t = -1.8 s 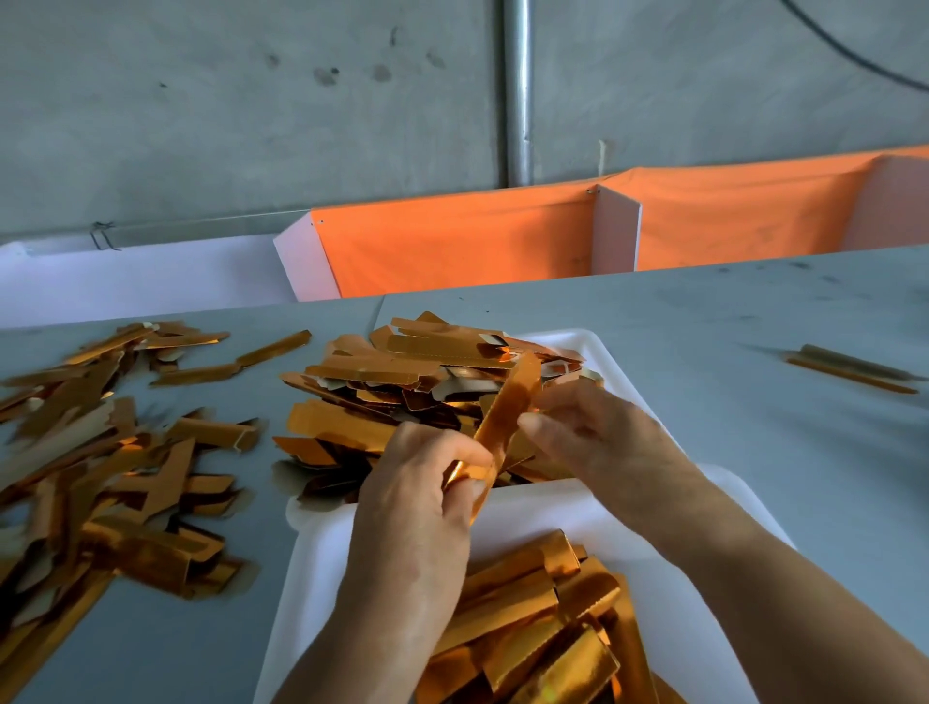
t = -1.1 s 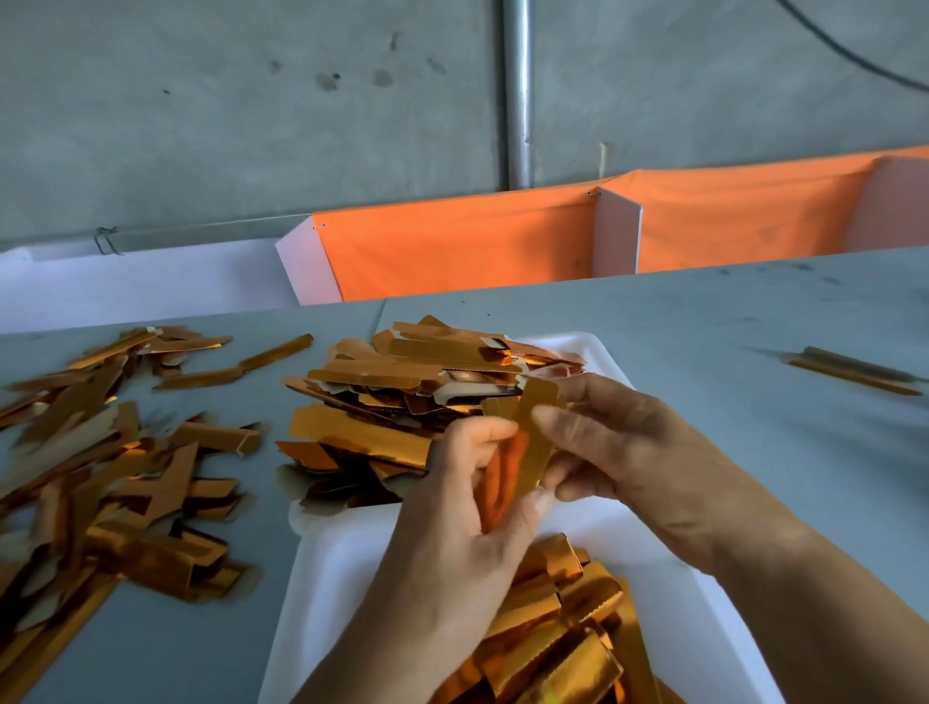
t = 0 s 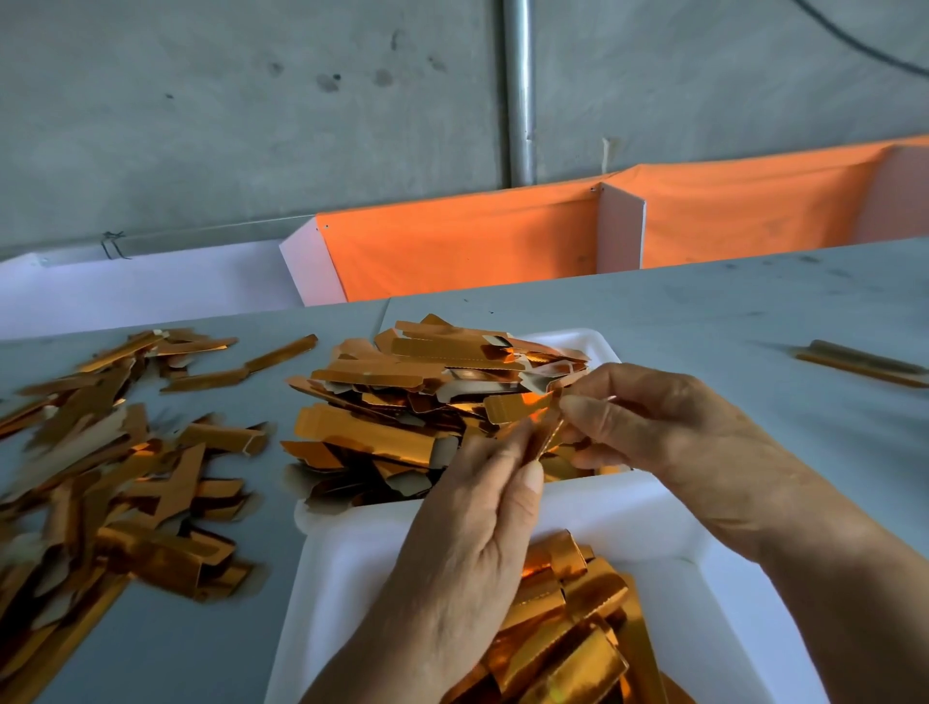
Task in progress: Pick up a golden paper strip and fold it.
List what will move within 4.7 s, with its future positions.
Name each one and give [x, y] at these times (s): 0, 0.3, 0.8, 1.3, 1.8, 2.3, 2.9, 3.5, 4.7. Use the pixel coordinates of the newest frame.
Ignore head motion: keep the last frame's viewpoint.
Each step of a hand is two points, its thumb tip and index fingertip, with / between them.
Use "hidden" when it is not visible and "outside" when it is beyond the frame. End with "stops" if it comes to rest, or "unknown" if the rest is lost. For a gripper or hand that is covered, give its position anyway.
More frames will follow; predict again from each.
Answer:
golden paper strip: [537, 440] [534, 453] [544, 461] [544, 458] [544, 484] [554, 485] [564, 473] [560, 493] [566, 437]
left hand: [541, 464]/[562, 401] [553, 489]/[556, 396] [559, 485]/[556, 394] [545, 471]/[551, 388] [542, 464]/[587, 505] [551, 476]/[583, 419] [580, 495]/[572, 375] [592, 528]/[575, 429] [599, 492]/[584, 380]
right hand: [561, 406]/[553, 425] [564, 408]/[548, 433] [551, 429]/[512, 463] [561, 425]/[531, 443] [585, 431]/[566, 431] [571, 429]/[593, 465] [571, 433]/[568, 452] [562, 462]/[568, 453] [608, 464]/[546, 400]

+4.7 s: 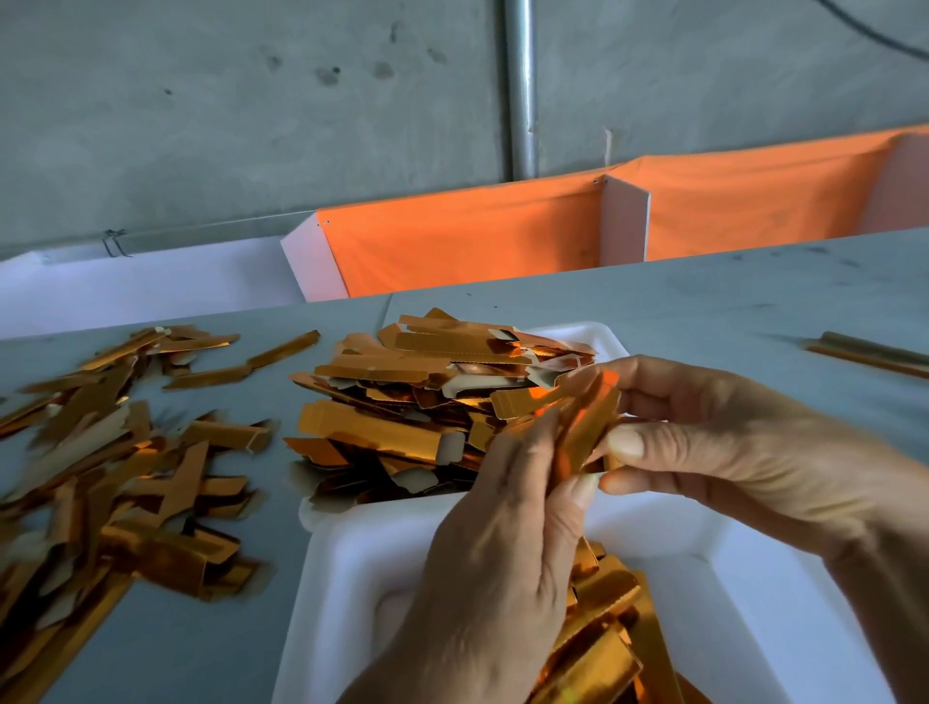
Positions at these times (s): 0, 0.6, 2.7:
golden paper strip: [581, 433] [571, 437] [569, 407]
left hand: [617, 490]/[598, 373] [598, 490]/[585, 373] [546, 479]/[558, 371]
right hand: [626, 461]/[557, 395] [611, 422]/[555, 399] [605, 398]/[584, 397]

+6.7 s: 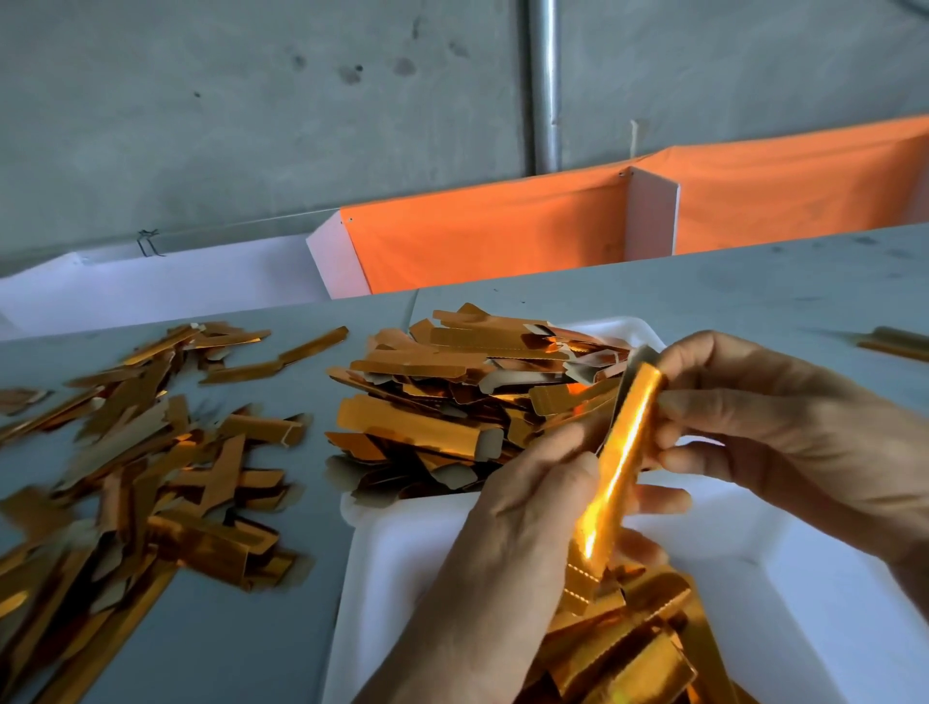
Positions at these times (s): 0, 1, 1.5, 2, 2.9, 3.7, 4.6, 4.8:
golden paper strip: [610, 472] [632, 418] [627, 420] [618, 434] [618, 422] [618, 411] [624, 419] [621, 428]
left hand: [619, 458]/[643, 409] [647, 489]/[650, 405] [637, 474]/[643, 390] [629, 468]/[630, 399] [579, 471]/[598, 383] [644, 446]/[641, 342] [610, 448]/[646, 353] [604, 457]/[638, 367]
right hand: [697, 427]/[654, 400] [659, 371]/[637, 406] [654, 382]/[635, 401] [675, 384]/[652, 399] [645, 380]/[627, 412] [636, 393]/[627, 378] [654, 404]/[647, 400] [631, 415]/[647, 413]

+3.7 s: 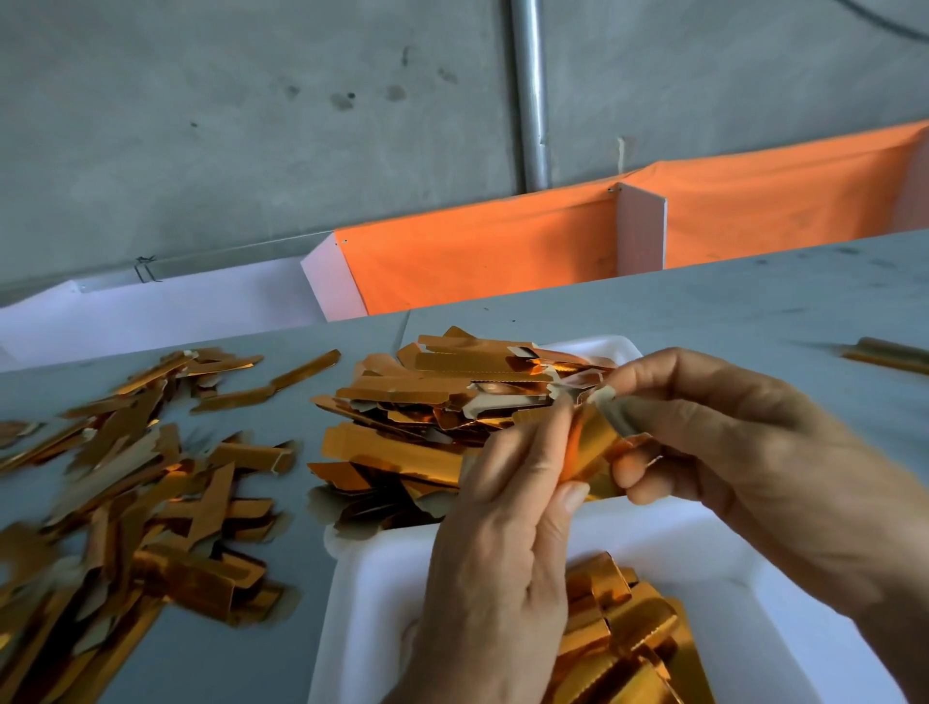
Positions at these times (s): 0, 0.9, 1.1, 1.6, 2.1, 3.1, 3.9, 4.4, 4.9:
golden paper strip: [585, 443] [590, 450] [589, 458] [573, 467] [587, 479] [573, 476] [594, 473] [597, 472] [575, 484]
left hand: [610, 478]/[604, 374] [579, 479]/[610, 384] [575, 488]/[604, 397] [576, 490]/[598, 431] [589, 502]/[615, 444] [567, 499]/[615, 454] [579, 506]/[618, 454] [582, 500]/[611, 440] [579, 506]/[598, 391]
right hand: [601, 425]/[594, 408] [615, 437]/[612, 431] [598, 446]/[614, 443] [654, 427]/[604, 411] [613, 491]/[620, 448] [605, 471]/[611, 460] [653, 453]/[623, 429] [642, 443]/[601, 433] [631, 420]/[550, 504]

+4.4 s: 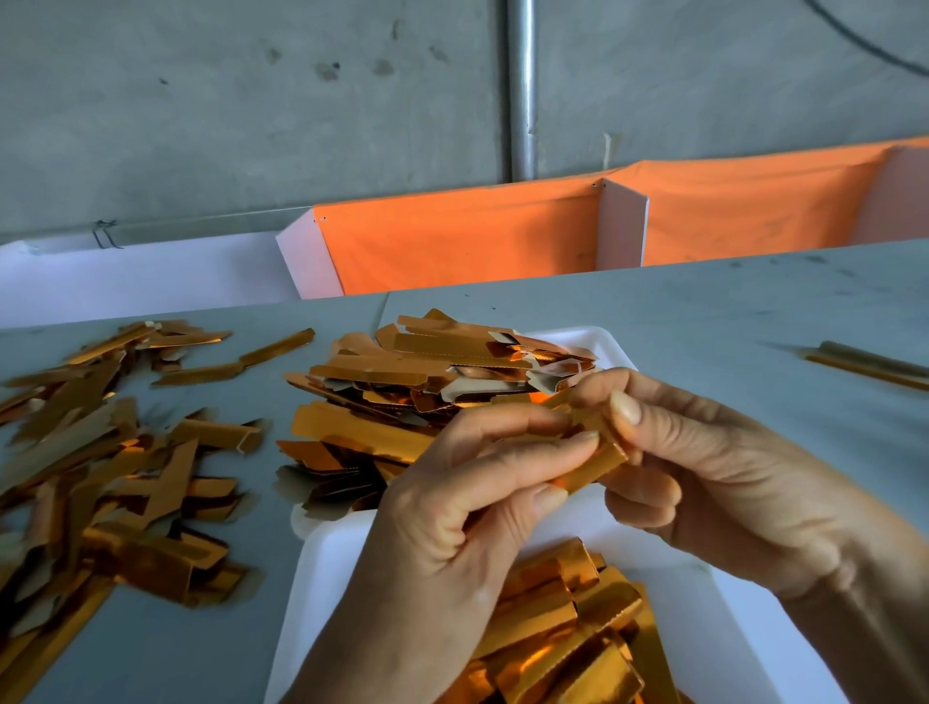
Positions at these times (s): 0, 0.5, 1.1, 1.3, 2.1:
golden paper strip: [578, 456] [555, 468] [517, 429] [528, 452] [559, 465]
left hand: [562, 483]/[593, 425] [557, 490]/[584, 374] [530, 459]/[515, 428] [537, 456]/[520, 431] [623, 524]/[583, 397]
right hand: [626, 427]/[583, 418] [616, 403]/[528, 487] [486, 555]/[513, 494] [521, 479]/[544, 468] [589, 407]/[558, 427]

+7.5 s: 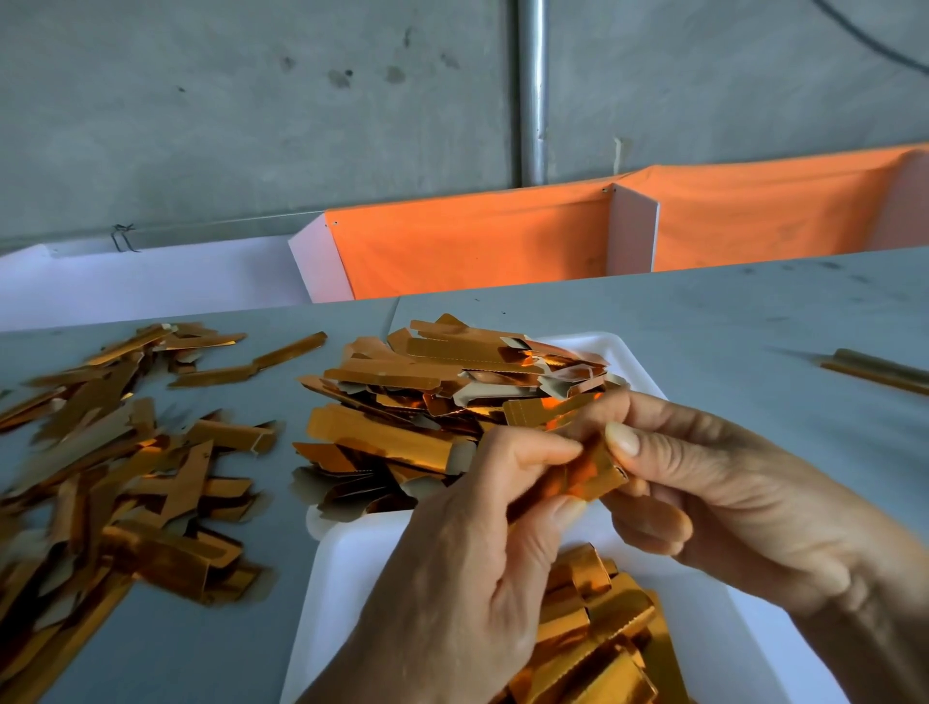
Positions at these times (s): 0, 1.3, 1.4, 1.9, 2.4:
golden paper strip: [581, 473] [588, 535] [589, 540] [568, 618] [568, 618]
left hand: [624, 481]/[645, 442] [565, 516]/[601, 453] [603, 543]/[616, 458] [502, 470]/[512, 423] [524, 479]/[528, 438]
right hand: [618, 455]/[561, 448] [586, 510]/[591, 519] [593, 513]/[589, 519] [559, 451]/[530, 400] [528, 450]/[534, 432]

